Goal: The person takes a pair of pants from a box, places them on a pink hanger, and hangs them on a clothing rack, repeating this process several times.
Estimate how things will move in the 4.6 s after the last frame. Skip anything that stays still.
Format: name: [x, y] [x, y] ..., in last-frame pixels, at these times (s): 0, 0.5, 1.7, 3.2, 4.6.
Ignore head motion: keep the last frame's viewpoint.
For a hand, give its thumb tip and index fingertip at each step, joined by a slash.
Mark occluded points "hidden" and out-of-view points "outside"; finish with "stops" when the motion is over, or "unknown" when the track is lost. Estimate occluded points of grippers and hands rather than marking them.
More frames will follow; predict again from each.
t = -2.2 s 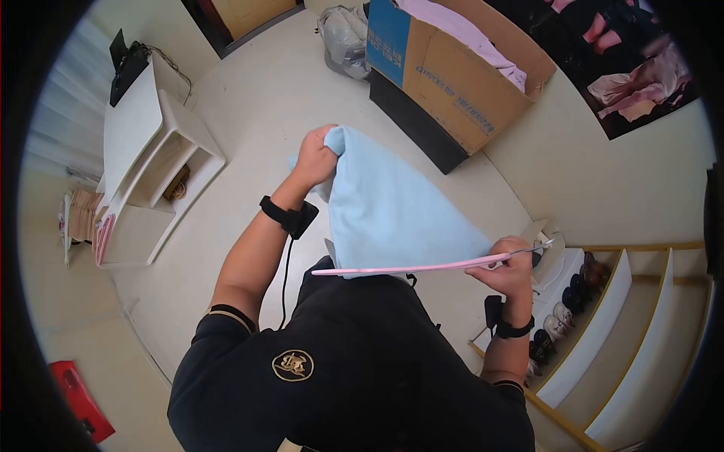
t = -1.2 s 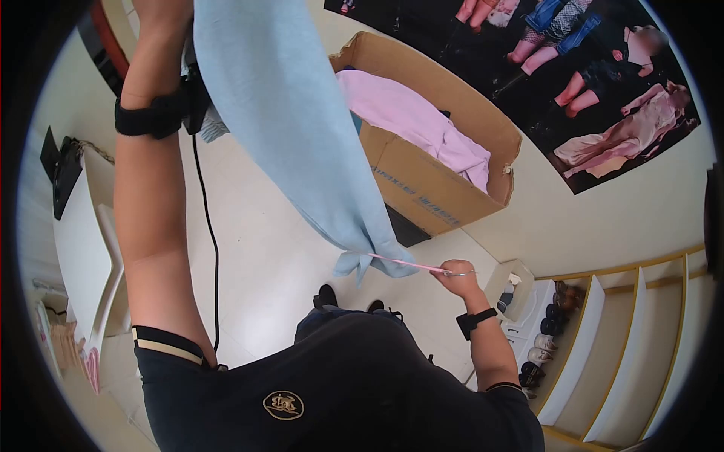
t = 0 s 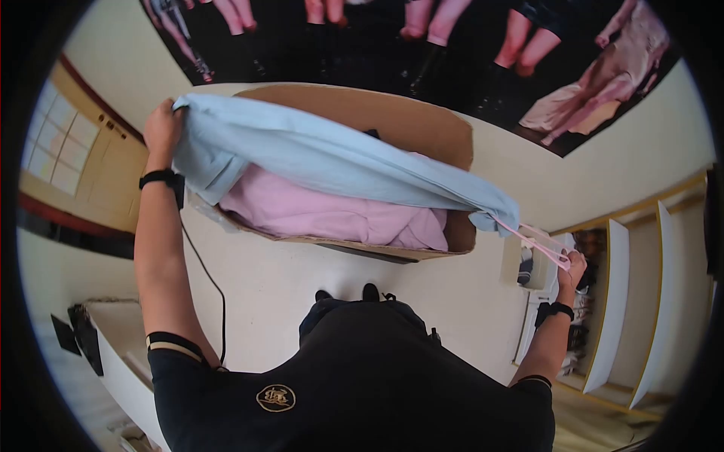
light blue pants: [328, 156] [331, 181] [171, 299] hidden hidden
pink hanger: [537, 245] [580, 216] [172, 349] [174, 439] outside
left hand: [180, 106]/[172, 109] [247, 183]/[245, 156] [207, 381]/[180, 372] outside outside
right hand: [564, 251]/[568, 261] [586, 247]/[585, 255] [186, 337]/[171, 332] [166, 422]/[163, 433] outside

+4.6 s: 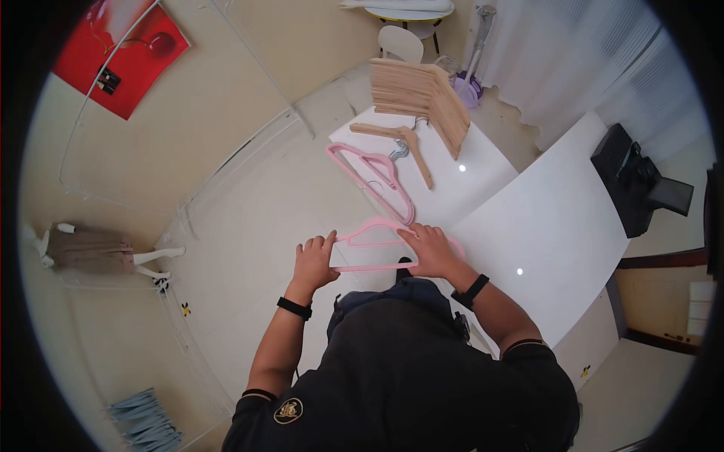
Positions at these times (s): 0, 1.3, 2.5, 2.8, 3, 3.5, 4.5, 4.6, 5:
pink hanger: [379, 243] [377, 168] stops
left hand: [332, 271]/[332, 233] [336, 163]/[354, 143] [337, 162]/[355, 144] [339, 160]/[356, 144] [337, 159]/[357, 144] [342, 149]/[349, 143] stops
right hand: [415, 265]/[402, 231] [390, 210]/[409, 194] [390, 208]/[409, 192] [391, 209]/[410, 194] [391, 211]/[411, 195] [395, 197]/[415, 184] [374, 169]/[375, 171] stops

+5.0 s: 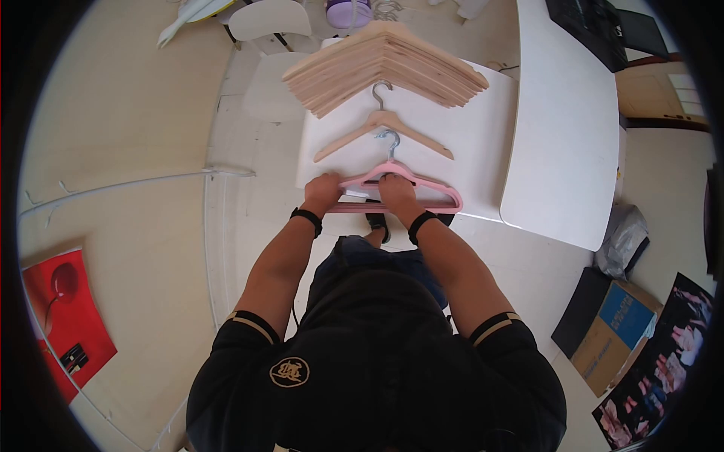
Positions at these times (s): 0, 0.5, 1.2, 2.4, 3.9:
left hand: [339, 191]/[335, 184] [328, 203]/[324, 200] [326, 199]/[327, 201] [319, 256]/[308, 250] [415, 400]/[419, 394]
right hand: [387, 190]/[386, 185] [448, 201]/[458, 189] [451, 199]/[457, 196] [461, 228]/[476, 208] [330, 346]/[333, 340]

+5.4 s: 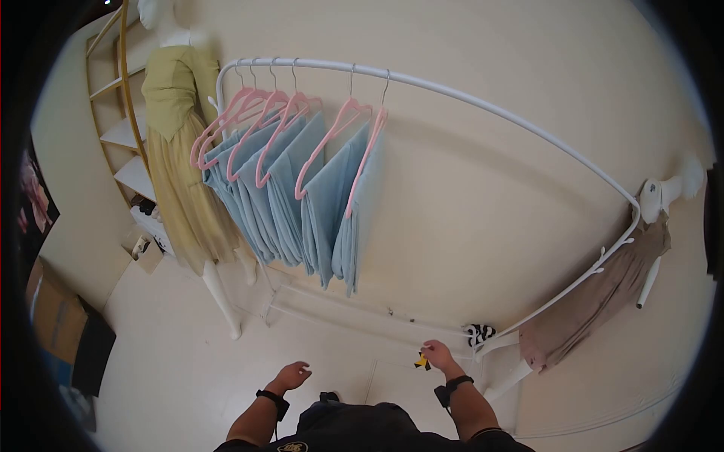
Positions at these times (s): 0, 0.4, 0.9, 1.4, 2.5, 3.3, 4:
light blue pants: [356, 220] [356, 220] [344, 215] [337, 237] [227, 425] [153, 365] [109, 347]
pink hanger: [369, 153] [369, 153] [361, 141] [362, 148] [170, 413] [101, 332] [71, 323]
left hand: [311, 373]/[307, 366] [339, 262]/[324, 236] [346, 209]/[341, 206] [311, 247]/[304, 248] outside [119, 384]/[115, 378] [67, 365]/[67, 360]
right hand: [420, 350]/[423, 345] [397, 210]/[399, 198] [390, 122]/[387, 116] [421, 133]/[399, 121] [179, 384]/[184, 381] [95, 301]/[97, 299] [62, 297]/[62, 291]

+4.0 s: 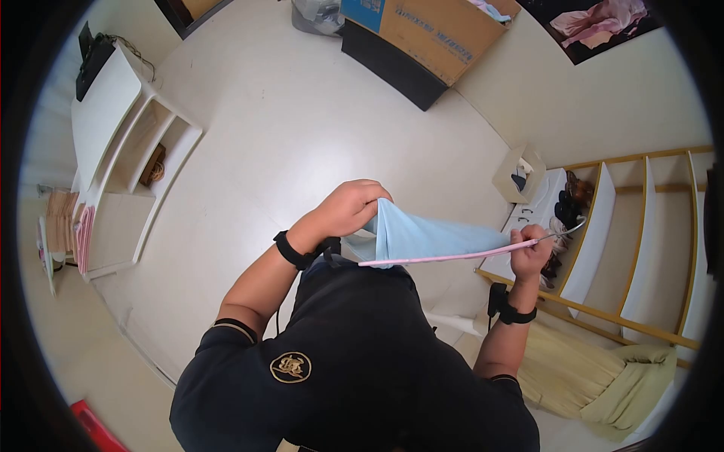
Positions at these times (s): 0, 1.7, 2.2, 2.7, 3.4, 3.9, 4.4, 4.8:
light blue pants: [419, 237] hidden hidden outside outside [442, 12] outside [439, 3]
pink hanger: [464, 255] hidden hidden outside outside [525, 10] [534, 26] [541, 62]

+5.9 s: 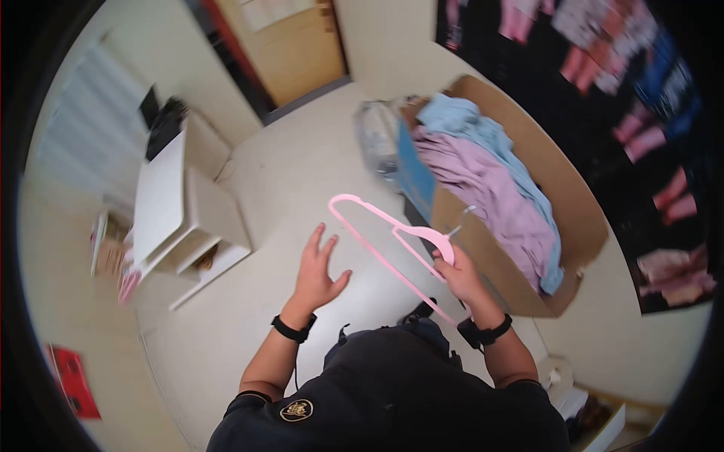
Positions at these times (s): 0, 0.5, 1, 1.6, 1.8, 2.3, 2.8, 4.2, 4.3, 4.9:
pink hanger: [405, 246] [230, 347] [180, 339] [146, 340] [145, 342] [129, 340] [122, 316] [126, 283] stops
left hand: [347, 272]/[336, 236] [232, 370]/[209, 358] [192, 375]/[186, 369] [152, 375]/[159, 377] [150, 376]/[155, 379] [133, 365]/[126, 363] [122, 339]/[117, 336] [123, 303]/[120, 294] stops
right hand: [437, 263]/[436, 255] [244, 333]/[246, 325] [178, 342]/[178, 339] [153, 321]/[141, 311] [155, 318]/[141, 310] [138, 320]/[129, 312] [132, 301]/[128, 292] [133, 282]/[132, 271] stops

